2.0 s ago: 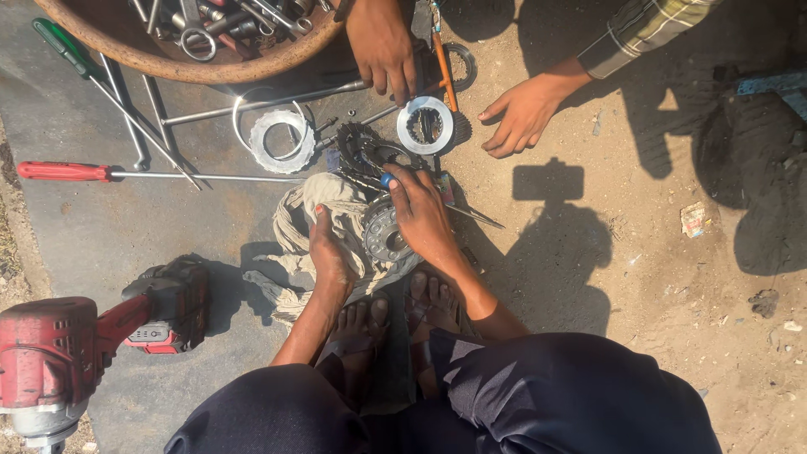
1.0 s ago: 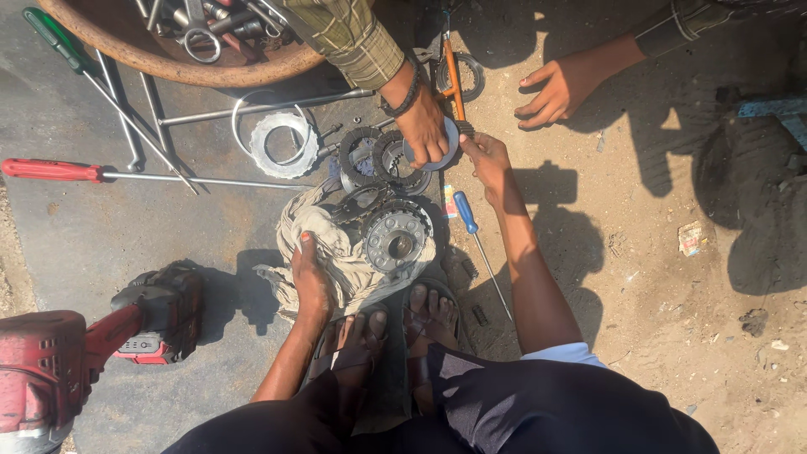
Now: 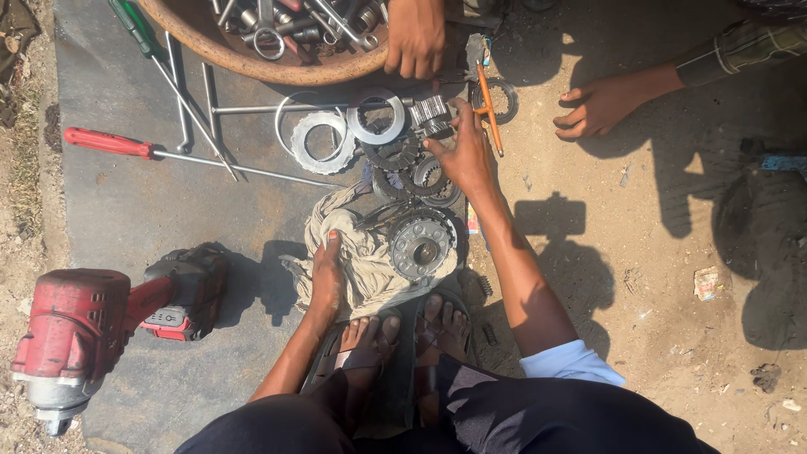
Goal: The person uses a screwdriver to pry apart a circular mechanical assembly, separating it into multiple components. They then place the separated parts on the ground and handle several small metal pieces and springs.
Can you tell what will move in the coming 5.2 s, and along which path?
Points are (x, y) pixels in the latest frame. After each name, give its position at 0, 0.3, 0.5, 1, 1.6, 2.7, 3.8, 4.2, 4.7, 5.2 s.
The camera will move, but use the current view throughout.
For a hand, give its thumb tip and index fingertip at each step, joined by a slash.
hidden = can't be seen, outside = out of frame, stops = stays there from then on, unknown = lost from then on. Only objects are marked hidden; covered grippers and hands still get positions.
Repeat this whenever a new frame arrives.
dirty cream rag: (359, 262) (361, 266) (365, 261) (349, 277) (370, 272) (376, 281) (295, 290) (272, 288) (272, 288) (336, 292)
small steel gear: (431, 116) (429, 112) (425, 111) (328, 236) (294, 201) stops
round metal clutch drum: (421, 246) (421, 246) (421, 246) (421, 246) (421, 246) (409, 230) (345, 237) stops
notched silver disc with hub: hidden hidden hidden hidden hidden (436, 223) (471, 238) (428, 257) (370, 293) (301, 245)
stack of clutch friction plates: hidden hidden hidden hidden hidden (393, 232) (347, 229) stops
left hand: (333, 233)/(350, 230) (319, 237)/(335, 242) (328, 243)/(331, 246) (304, 242)/(322, 240) (330, 248)/(342, 259) (361, 272)/(372, 257) (265, 274)/(235, 282) (363, 245)/(373, 236) (335, 263)/(372, 268) (284, 242)/(274, 245)
right hand: (427, 143)/(453, 103) (421, 133)/(449, 119) (420, 128)/(445, 121) (336, 255)/(337, 215) (308, 216)/(297, 180) (419, 250)/(440, 183) (507, 210)/(456, 208) (468, 223)/(417, 232) (410, 233)/(404, 218) (425, 289)/(433, 286)

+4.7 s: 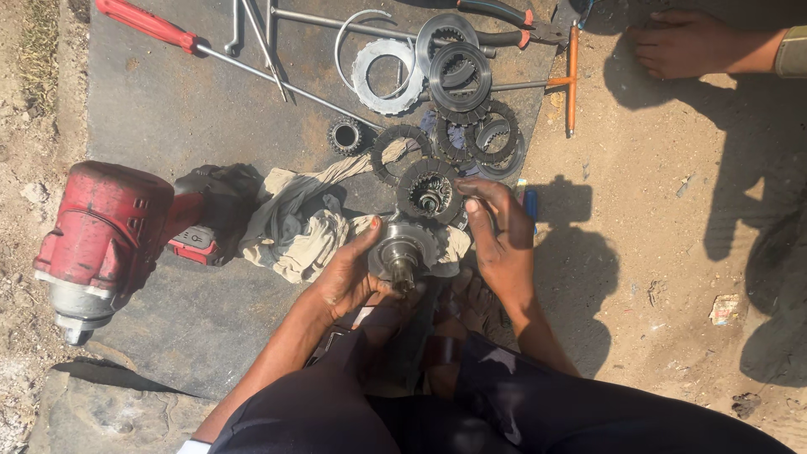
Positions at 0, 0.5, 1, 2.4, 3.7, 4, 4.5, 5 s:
dirty cream rag: (303, 231) (358, 245) (322, 239) (284, 223) (314, 236) stops
round metal clutch drum: (432, 201) (432, 201) (432, 201) (432, 201) (432, 212) (440, 200) (421, 143) (427, 219)
notched silver disc with hub: (402, 256) (335, 189) (326, 191) stops
stack of clutch friction plates: (430, 193) (430, 193) (430, 193) (497, 94) (384, 97) stops
left hand: (375, 218)/(408, 230) (320, 183)/(305, 183) (427, 277)/(415, 252) (355, 287)/(350, 252) (388, 242)/(372, 232) (402, 242)/(381, 182) (438, 185)/(399, 84) (375, 176)/(411, 179)
right hand: (470, 203)/(465, 186) (456, 262)/(463, 260) (434, 309)/(426, 295) (502, 112)/(516, 97) (399, 254)/(429, 179) (415, 221)/(448, 161) (447, 119)/(405, 117) (481, 178)/(461, 167)

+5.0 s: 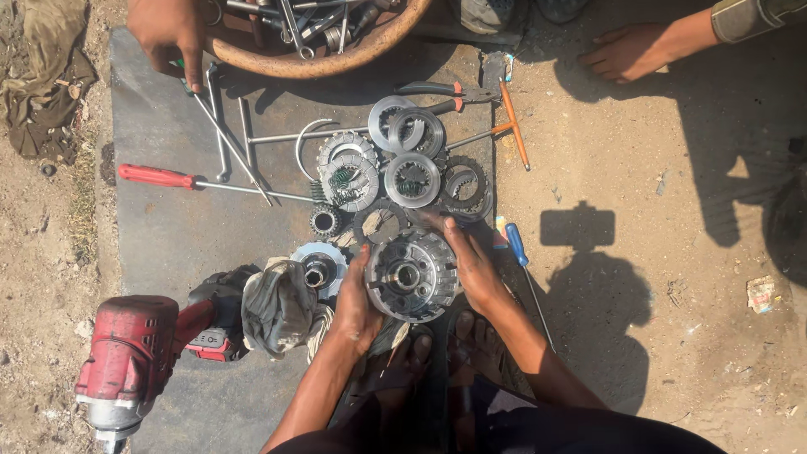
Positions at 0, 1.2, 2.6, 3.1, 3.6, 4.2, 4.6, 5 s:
round metal clutch drum: (411, 275) (430, 290) (430, 290) (430, 290) (430, 290) (430, 290) (430, 290) (438, 289)
green-handled screwdriver: (208, 111) (208, 111) (208, 111) (216, 132) (200, 152) (369, 267) (422, 268) (559, 250)
left hand: (359, 247)/(394, 242) (338, 253)/(347, 240) (298, 187)/(249, 164) (276, 172)/(253, 191) (240, 193)/(259, 211) (368, 294)/(368, 323) (413, 231)/(430, 238) (419, 287)/(398, 272)
right hand: (458, 225)/(443, 218) (471, 258)/(473, 246) (521, 212)/(525, 197) (496, 241)/(492, 228) (463, 251)/(462, 237) (416, 234)/(409, 213) (483, 277)/(471, 275) (625, 222)/(618, 238)

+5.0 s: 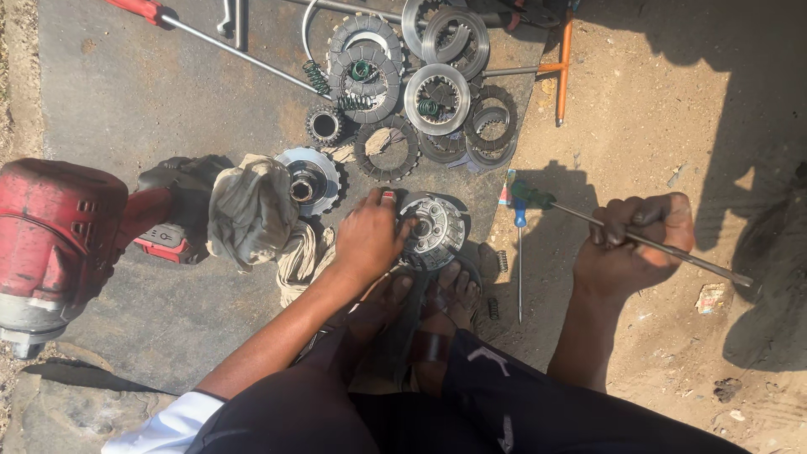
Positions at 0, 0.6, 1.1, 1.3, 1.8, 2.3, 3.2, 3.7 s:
round metal clutch drum: (429, 231) (428, 219) (434, 214) (437, 217) (430, 211) (422, 209) (375, 226) (413, 208)
green-handled screwdriver: (605, 227) (480, 245) (484, 252) (491, 253) (532, 262) (584, 233) (485, 129) (485, 129)
left hand: (409, 225)/(389, 203) (402, 212)/(381, 204) (405, 202)/(387, 195) (409, 204)/(393, 181) (404, 199)/(394, 178) (397, 206)/(382, 187) (349, 210)/(322, 226) (394, 205)/(369, 209)
right hand: (661, 210)/(645, 225) (506, 228)/(499, 238) (495, 259)/(477, 248) (502, 264)/(489, 252) (598, 288)/(571, 270) (701, 278)/(666, 252) (433, 238)/(424, 210) (457, 168)/(462, 139)

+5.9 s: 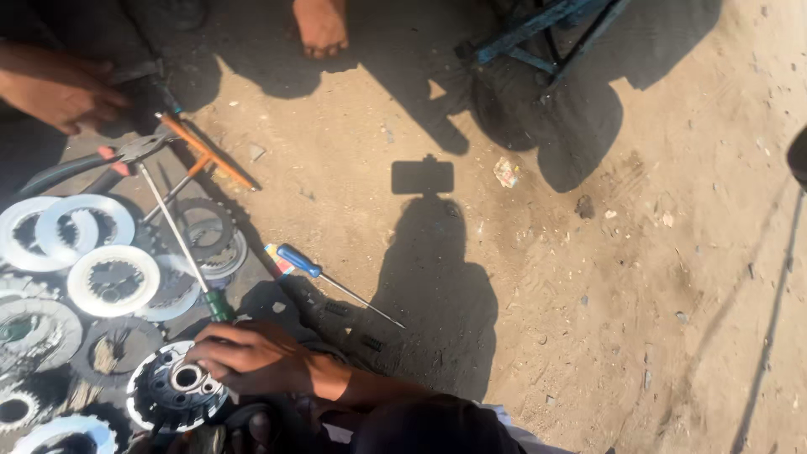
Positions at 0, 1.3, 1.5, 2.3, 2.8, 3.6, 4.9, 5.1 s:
small steel gear: (15, 410) (15, 410) (15, 410) (15, 410) (15, 410) (33, 387) (109, 420) (112, 416)
round metal clutch drum: (178, 385) (184, 342) stops
right hand: (210, 363)/(194, 360) (248, 325)/(235, 324) (245, 329)/(232, 329) (249, 315)/(244, 318) (254, 309)/(253, 309) (95, 362)/(14, 359) (116, 450)/(66, 429) (123, 447)/(59, 439)

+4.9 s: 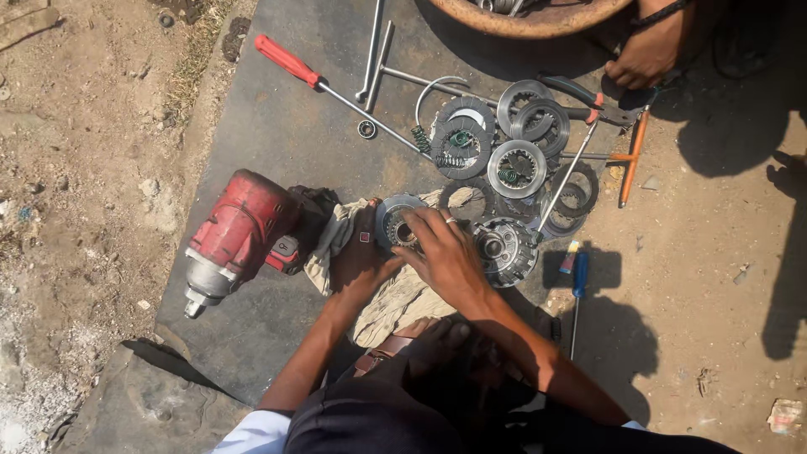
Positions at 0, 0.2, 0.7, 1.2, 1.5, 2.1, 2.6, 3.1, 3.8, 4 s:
small steel gear: (403, 230) (407, 229) (407, 232) (416, 231) (415, 228) (414, 228) (410, 230) (413, 221) (413, 225) (421, 223)
right hand: (400, 251)/(405, 213) (406, 255)/(401, 215) (405, 254)/(404, 212) (410, 254)/(405, 204) (454, 221)/(465, 151) (406, 250)/(420, 212) (402, 245)/(415, 218) (425, 246)/(406, 214) (412, 245)/(411, 206) (417, 232)/(432, 184)

